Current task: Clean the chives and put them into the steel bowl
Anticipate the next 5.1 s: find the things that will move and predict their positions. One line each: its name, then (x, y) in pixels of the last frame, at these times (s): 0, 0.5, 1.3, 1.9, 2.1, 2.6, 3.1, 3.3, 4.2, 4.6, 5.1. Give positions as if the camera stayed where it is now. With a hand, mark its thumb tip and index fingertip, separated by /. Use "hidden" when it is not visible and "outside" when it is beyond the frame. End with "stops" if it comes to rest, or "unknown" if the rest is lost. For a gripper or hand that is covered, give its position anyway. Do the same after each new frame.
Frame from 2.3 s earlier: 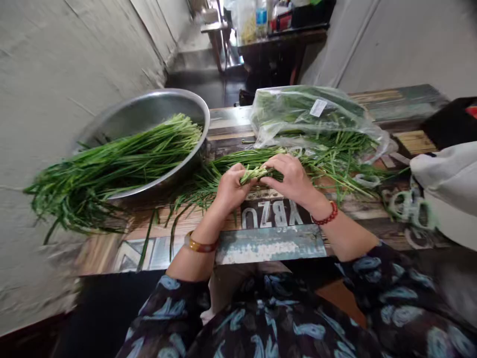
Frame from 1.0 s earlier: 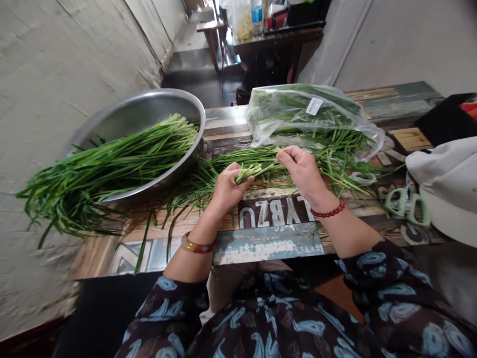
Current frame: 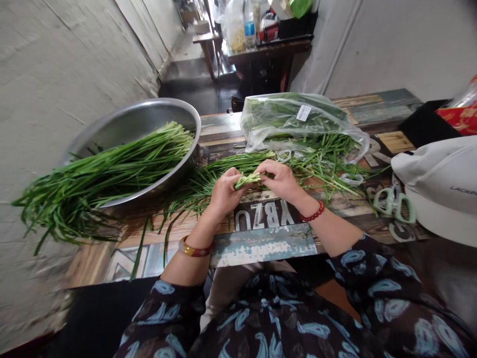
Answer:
thick bunch of green chives: (237, 181) (222, 192) (220, 193) (222, 182) (226, 180) (230, 182) (228, 184) (227, 183) (161, 191) (160, 205) (144, 225)
left hand: (250, 183)/(245, 192) (239, 189)/(246, 187) (238, 189)/(243, 189) (239, 176)/(233, 187) (244, 180)/(238, 189) (250, 184)/(244, 191) (250, 183)/(242, 193) (245, 179)/(243, 188) (103, 148)/(146, 173) outside/(48, 212) (56, 185)/(117, 207)
right hand: (254, 177)/(254, 180) (264, 169)/(264, 177) (267, 169)/(270, 176) (268, 182)/(274, 194) (265, 174)/(264, 178) (255, 178)/(256, 175) (266, 161)/(270, 165) (272, 159)/(265, 169) (181, 209)/(165, 164) (246, 182)/(237, 179) (207, 225)/(202, 219)

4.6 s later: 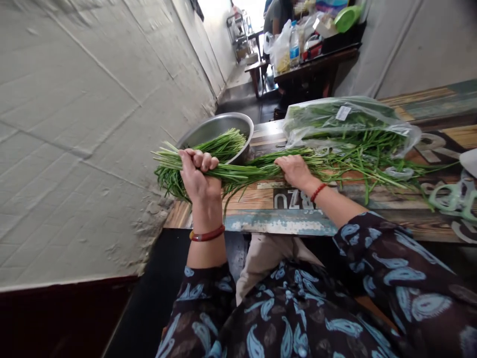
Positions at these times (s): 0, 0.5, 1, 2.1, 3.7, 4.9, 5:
thick bunch of green chives: (227, 172) (227, 172) (229, 172) (210, 176) (200, 151) hidden hidden
left hand: (170, 140)/(193, 157) (200, 142)/(219, 157) (202, 141)/(220, 160) (168, 145)/(181, 162) (225, 137)/(225, 143) (232, 132)/(236, 133) (232, 131)/(235, 133)
right hand: (284, 169)/(276, 167) (257, 185)/(253, 182) (261, 187)/(260, 155) (278, 190)/(273, 192) stops

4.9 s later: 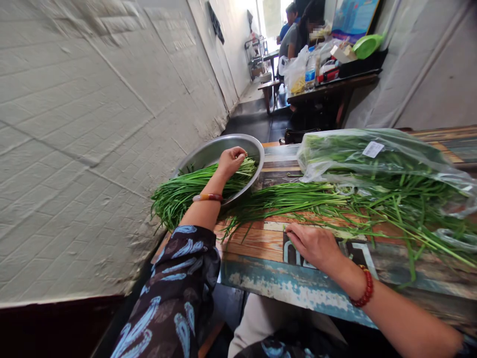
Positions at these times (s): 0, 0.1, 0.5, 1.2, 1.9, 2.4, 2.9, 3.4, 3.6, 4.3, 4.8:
left hand: (243, 157)/(246, 158) (243, 156)/(245, 159) (249, 154)/(249, 159) (246, 156)/(248, 157) (253, 157)/(256, 161) (255, 162)/(257, 166) (253, 164)/(253, 171) (238, 147)/(243, 157) (223, 129)/(230, 139) (241, 178)/(240, 159) (233, 187)/(231, 161)
right hand: (290, 233)/(289, 234) (291, 233)/(289, 234) (291, 233)/(289, 233) (290, 232)/(289, 233) (290, 233)/(287, 232) (285, 188)/(283, 190) (254, 162)/(258, 163) (280, 172)/(282, 178) (290, 216)/(296, 225) (289, 232)/(290, 236) (287, 238)/(290, 241)

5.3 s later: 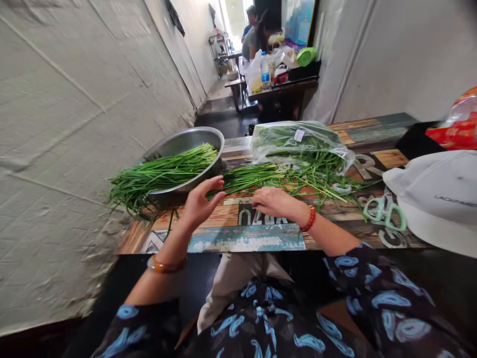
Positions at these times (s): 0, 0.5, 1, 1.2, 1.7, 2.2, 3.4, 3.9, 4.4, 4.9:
thin bunch of green chives: hidden (253, 171) (239, 171) (237, 179) (236, 187) (235, 184) (239, 182) (235, 180) stops
left hand: (224, 192)/(222, 177) (249, 176)/(251, 173) (236, 174)/(241, 171) (242, 180)/(247, 173) (248, 185)/(249, 192) (248, 182)/(252, 187) (249, 182)/(249, 189) (247, 179)/(247, 184) (245, 178)/(245, 182) (243, 177)/(246, 178)
right hand: (258, 207)/(255, 209) (276, 171)/(274, 170) (269, 169)/(269, 171) (255, 182)/(255, 184) (253, 181)/(255, 185) (256, 176)/(256, 177) (256, 176)/(259, 177) (290, 150)/(287, 163) (278, 171)/(276, 169) (268, 169)/(267, 174)

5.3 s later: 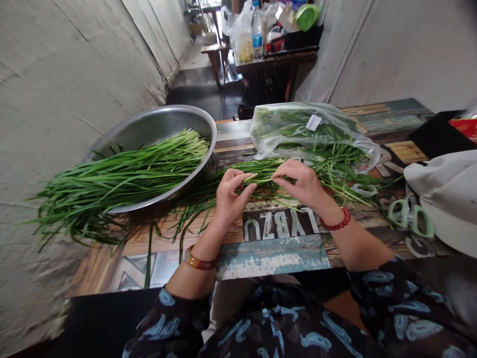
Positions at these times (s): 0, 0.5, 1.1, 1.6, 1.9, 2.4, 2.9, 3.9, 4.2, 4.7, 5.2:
thin bunch of green chives: (235, 183) (240, 189) (246, 192) (229, 178) (236, 187) (235, 182) (236, 187) (244, 193) stops
left hand: (254, 184)/(256, 178) (257, 187)/(258, 194) (262, 189)/(259, 198) (243, 177)/(244, 180) (253, 183)/(252, 193) (249, 181)/(252, 180) (254, 185)/(253, 189) (263, 190)/(257, 195) stops
right hand: (274, 180)/(272, 182) (284, 166)/(281, 173) (271, 176)/(273, 182) (291, 163)/(287, 166) (289, 167)/(288, 169) (289, 162)/(285, 166) (286, 170)/(285, 176) (269, 181)/(267, 183) (271, 176)/(269, 180) (272, 173)/(271, 178) (276, 174)/(277, 173)

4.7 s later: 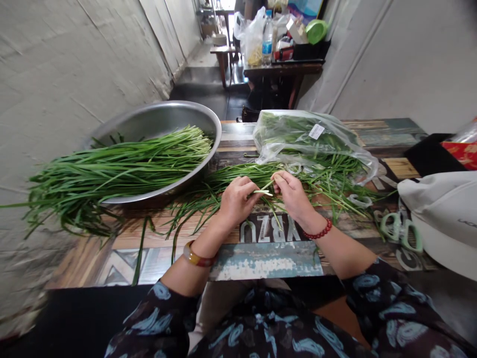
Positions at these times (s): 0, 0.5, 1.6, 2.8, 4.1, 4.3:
thin bunch of green chives: (245, 195) (244, 193) (242, 195) (237, 183) (243, 193) (243, 193)
left hand: (264, 193)/(258, 197) (260, 191)/(256, 195) (254, 191)/(254, 198) (242, 182)/(246, 182) (267, 195)/(260, 199) (266, 194)/(257, 202)
right hand: (273, 176)/(271, 181) (277, 178)/(277, 177) (292, 165)/(287, 177) (281, 185)/(275, 187) (264, 189)/(266, 188) (265, 188)/(266, 188)

